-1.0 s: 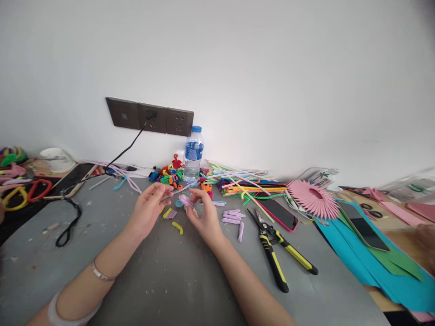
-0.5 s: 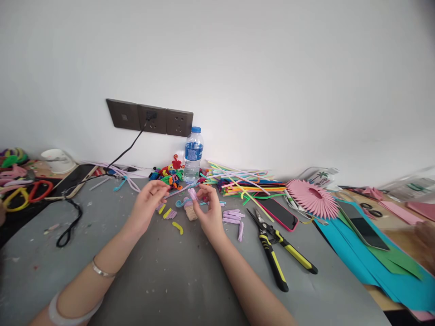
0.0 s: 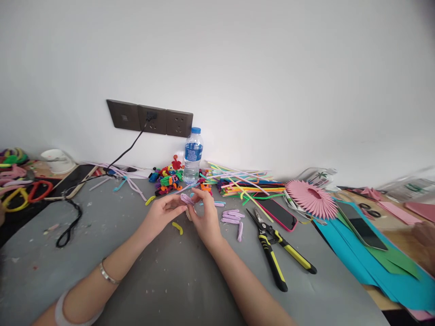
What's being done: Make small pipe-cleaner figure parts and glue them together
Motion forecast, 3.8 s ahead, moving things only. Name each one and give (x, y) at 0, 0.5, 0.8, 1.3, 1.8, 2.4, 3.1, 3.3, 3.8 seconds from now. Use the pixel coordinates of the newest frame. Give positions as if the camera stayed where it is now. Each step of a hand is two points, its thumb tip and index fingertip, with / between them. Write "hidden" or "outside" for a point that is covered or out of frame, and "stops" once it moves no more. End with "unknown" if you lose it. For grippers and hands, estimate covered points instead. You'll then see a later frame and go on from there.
left hand: (187, 207)/(187, 202) (186, 201)/(186, 201) (183, 199)/(184, 198) (184, 202)/(187, 195) (184, 205)/(186, 199) (181, 202)/(184, 197) (181, 206)/(185, 203) (181, 207)/(184, 201) (180, 207)/(178, 203)
right hand: (192, 205)/(190, 192) (189, 205)/(182, 197) (187, 207)/(183, 197) (185, 206)/(185, 202) (187, 206)/(187, 206) (187, 206)/(192, 197) (193, 204)/(189, 201) (192, 205)/(189, 203) (186, 210)/(185, 203)

